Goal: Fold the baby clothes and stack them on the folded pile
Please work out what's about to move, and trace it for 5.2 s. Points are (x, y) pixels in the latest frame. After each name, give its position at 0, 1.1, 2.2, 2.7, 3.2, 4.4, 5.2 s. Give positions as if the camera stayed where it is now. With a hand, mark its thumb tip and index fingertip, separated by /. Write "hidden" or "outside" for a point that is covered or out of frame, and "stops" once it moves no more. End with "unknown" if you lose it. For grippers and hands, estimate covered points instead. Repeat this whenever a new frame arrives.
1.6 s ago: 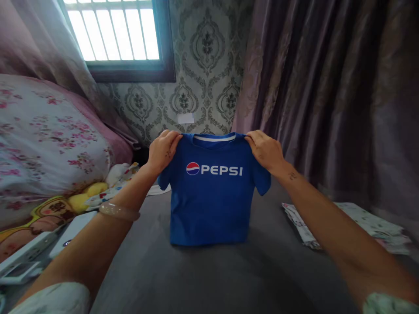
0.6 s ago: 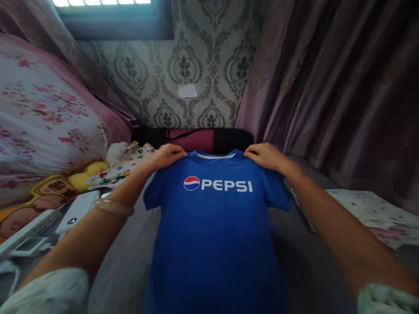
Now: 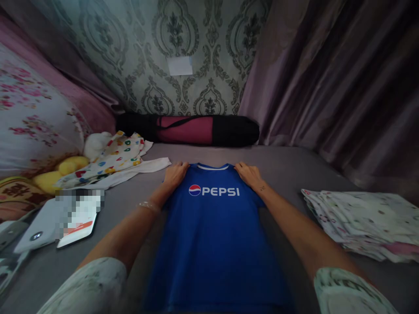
blue Pepsi T-shirt: (215, 222) (213, 207) (211, 212) (212, 210) (213, 211) (211, 203) (211, 203)
left hand: (189, 167)/(187, 168) (198, 160)/(194, 161) unknown
right hand: (236, 169)/(236, 169) (226, 160)/(228, 161) (258, 167)/(256, 168) (251, 165)/(253, 165) (227, 162)/(226, 161) (253, 163)/(254, 163) (234, 171)/(235, 164)

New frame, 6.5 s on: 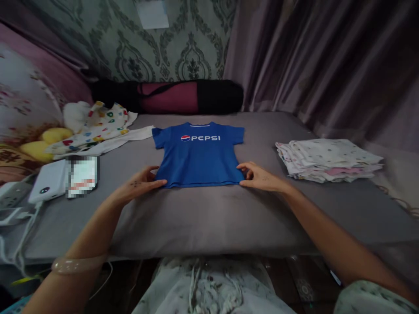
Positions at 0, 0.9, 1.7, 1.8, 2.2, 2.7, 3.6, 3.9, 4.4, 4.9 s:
left hand: (166, 181)/(162, 168) (157, 182)/(165, 171) (151, 189)/(160, 186) (151, 191)/(157, 186) (191, 162)/(192, 155) (179, 163)/(171, 153) (165, 163)/(160, 171) (159, 163)/(158, 167) (170, 163)/(168, 156) (192, 157)/(183, 149)
right hand: (241, 182)/(236, 169) (244, 174)/(238, 172) (249, 185)/(237, 185) (252, 186)/(238, 184) (211, 160)/(212, 150) (218, 161)/(224, 152) (237, 165)/(240, 163) (237, 165)/(239, 163) (224, 156)/(225, 154) (211, 146)/(217, 142)

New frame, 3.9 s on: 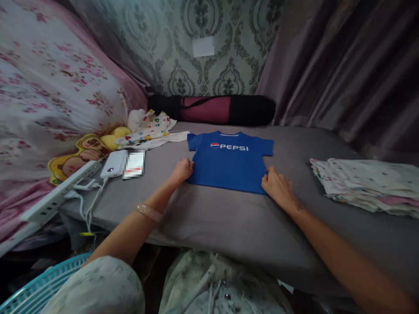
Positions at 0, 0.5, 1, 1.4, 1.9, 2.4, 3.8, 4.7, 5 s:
left hand: (193, 162)/(191, 166) (202, 164)/(201, 158) (221, 162)/(213, 154) (222, 162)/(214, 154) (219, 159)/(211, 153) (220, 160)/(210, 154) (215, 164)/(205, 153) unknown
right hand: (267, 176)/(268, 174) (253, 165)/(254, 163) (240, 154)/(245, 152) (235, 135)/(240, 133) (229, 135)/(233, 131) (212, 136)/(215, 132) (194, 133)/(193, 130) (249, 144)/(255, 141) (248, 138)/(252, 137)

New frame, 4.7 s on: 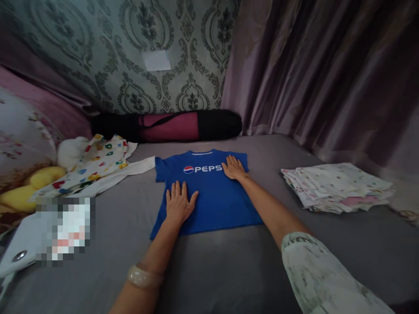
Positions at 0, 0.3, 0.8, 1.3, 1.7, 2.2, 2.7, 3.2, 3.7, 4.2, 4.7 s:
right hand: (223, 162)/(228, 157) (221, 156)/(225, 153) (216, 155)/(219, 149) (212, 162)/(214, 154) (229, 203)/(225, 189) (250, 190)/(251, 192) (247, 201)/(251, 204) (250, 210)/(247, 208) (250, 212)/(248, 211) (251, 213)/(248, 210) (240, 221)/(230, 213)

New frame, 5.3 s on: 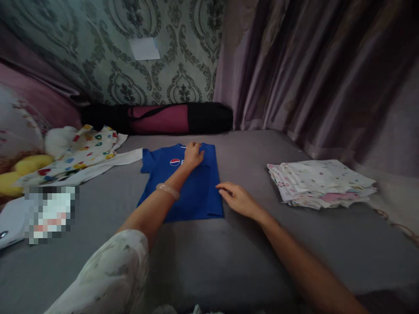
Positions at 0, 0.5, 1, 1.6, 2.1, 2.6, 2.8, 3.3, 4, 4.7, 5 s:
left hand: (203, 152)/(202, 146) (212, 196)/(214, 187) (216, 203)/(218, 188) (212, 198)/(217, 190) (210, 199)/(217, 191) (212, 199)/(215, 191) (212, 198)/(215, 191) (214, 196)/(215, 190) (216, 204)/(215, 185) (192, 183)/(197, 177) (192, 183)/(197, 176)
right hand: (221, 190)/(214, 187) (210, 155)/(210, 150) (202, 150)/(208, 145) (194, 151)/(198, 148) (197, 149)/(198, 148) (206, 150)/(203, 152) (209, 154)/(206, 155) (213, 147)/(213, 151) (198, 151)/(206, 146) (200, 157)/(206, 151) (204, 167)/(207, 157)

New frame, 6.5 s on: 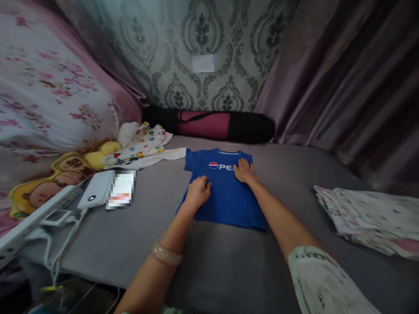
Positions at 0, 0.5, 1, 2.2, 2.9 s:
left hand: (208, 184)/(208, 180) (189, 185)/(187, 186) (195, 186)/(192, 191) (203, 186)/(207, 184) (213, 195)/(215, 186)
right hand: (235, 165)/(240, 159) (201, 157)/(200, 158) (185, 161)/(189, 156) (229, 158)/(227, 155) (212, 150)/(209, 150)

